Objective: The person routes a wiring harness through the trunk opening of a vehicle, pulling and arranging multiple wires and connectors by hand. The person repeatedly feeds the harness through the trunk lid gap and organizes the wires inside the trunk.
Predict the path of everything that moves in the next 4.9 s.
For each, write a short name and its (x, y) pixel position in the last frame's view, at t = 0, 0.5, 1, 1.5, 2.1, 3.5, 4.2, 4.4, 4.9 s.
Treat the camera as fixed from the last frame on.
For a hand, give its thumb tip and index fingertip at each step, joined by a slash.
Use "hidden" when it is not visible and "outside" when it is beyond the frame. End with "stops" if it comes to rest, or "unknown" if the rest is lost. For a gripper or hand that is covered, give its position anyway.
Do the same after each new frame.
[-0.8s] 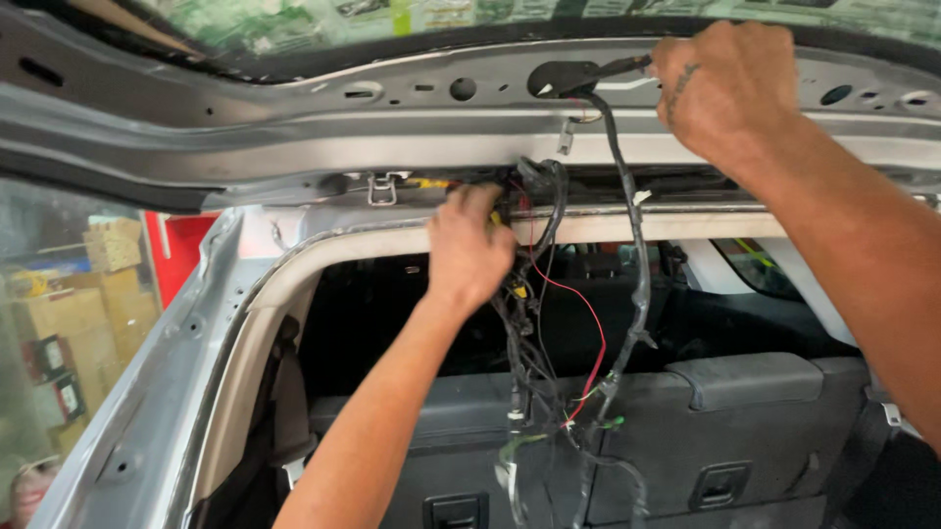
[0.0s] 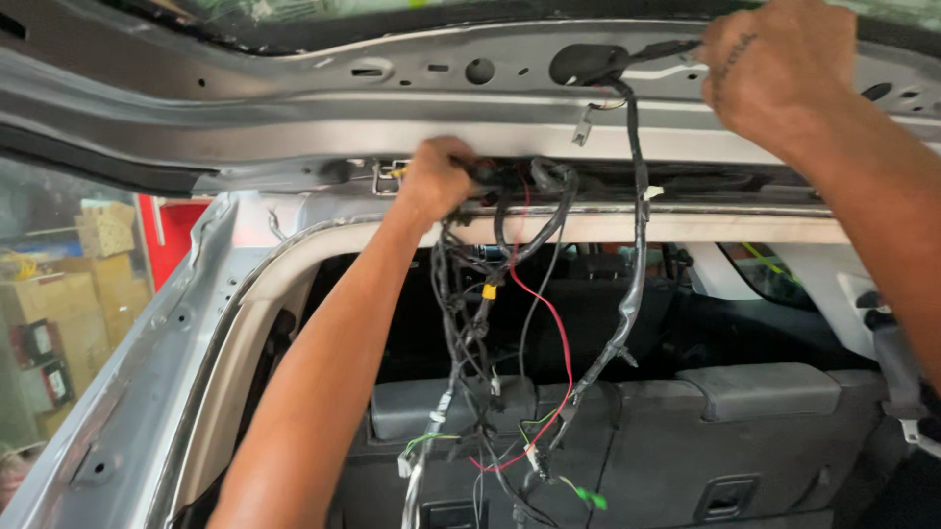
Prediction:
black wiring harness with connectors: (507, 301) (507, 311) (511, 331) (500, 345) (478, 330) (497, 304) (492, 299) stops
left hand: (460, 173)/(475, 156) (450, 186)/(456, 170) (449, 266)/(447, 246) (441, 277)/(444, 273) (424, 299)/(430, 288) (436, 195)/(436, 172) (452, 193)/(462, 158) (426, 172)/(432, 145) (443, 191)/(445, 167)
right hand: (709, 83)/(719, 76) (714, 95)/(722, 71) (673, 88)/(696, 89) (645, 121)/(655, 101) (673, 94)/(691, 81) (596, 62)/(602, 72) (643, 57)/(645, 67) (653, 74)/(652, 77) (639, 96)/(606, 60)

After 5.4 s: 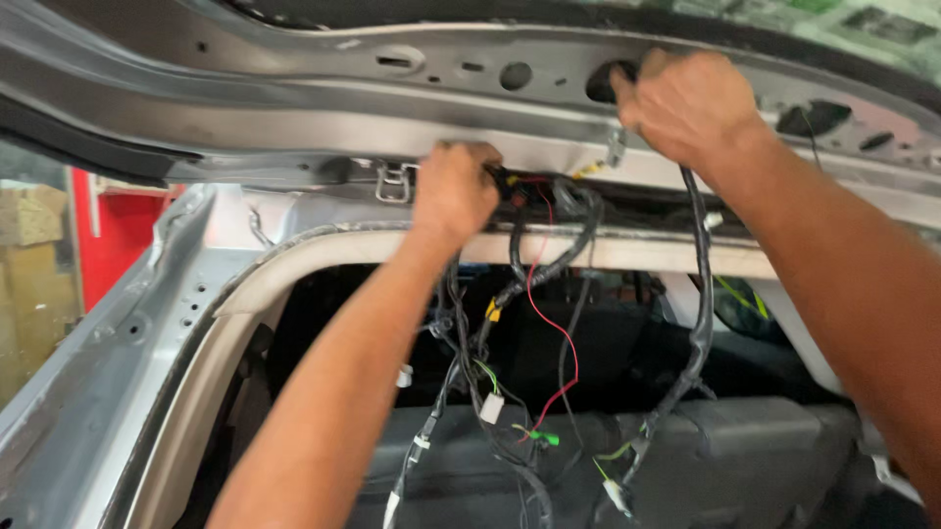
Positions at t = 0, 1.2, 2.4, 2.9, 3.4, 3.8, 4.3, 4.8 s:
black wiring harness with connectors: (497, 314) (549, 308) (576, 329) (507, 309) (555, 336) (529, 336) (525, 323) (511, 328)
left hand: (486, 179)/(501, 165) (549, 248)/(554, 195) (618, 243)/(618, 166) (608, 267)/(623, 188) (546, 274)/(550, 226) (665, 280)/(648, 213) (496, 208)/(503, 194) (503, 188)/(504, 189)
right hand: (654, 96)/(622, 69) (626, 146)/(628, 101) (669, 113)/(615, 93) (669, 111)/(644, 83) (653, 123)/(645, 98) (643, 134)/(624, 102) (634, 139)/(611, 112) (632, 145)/(627, 118)

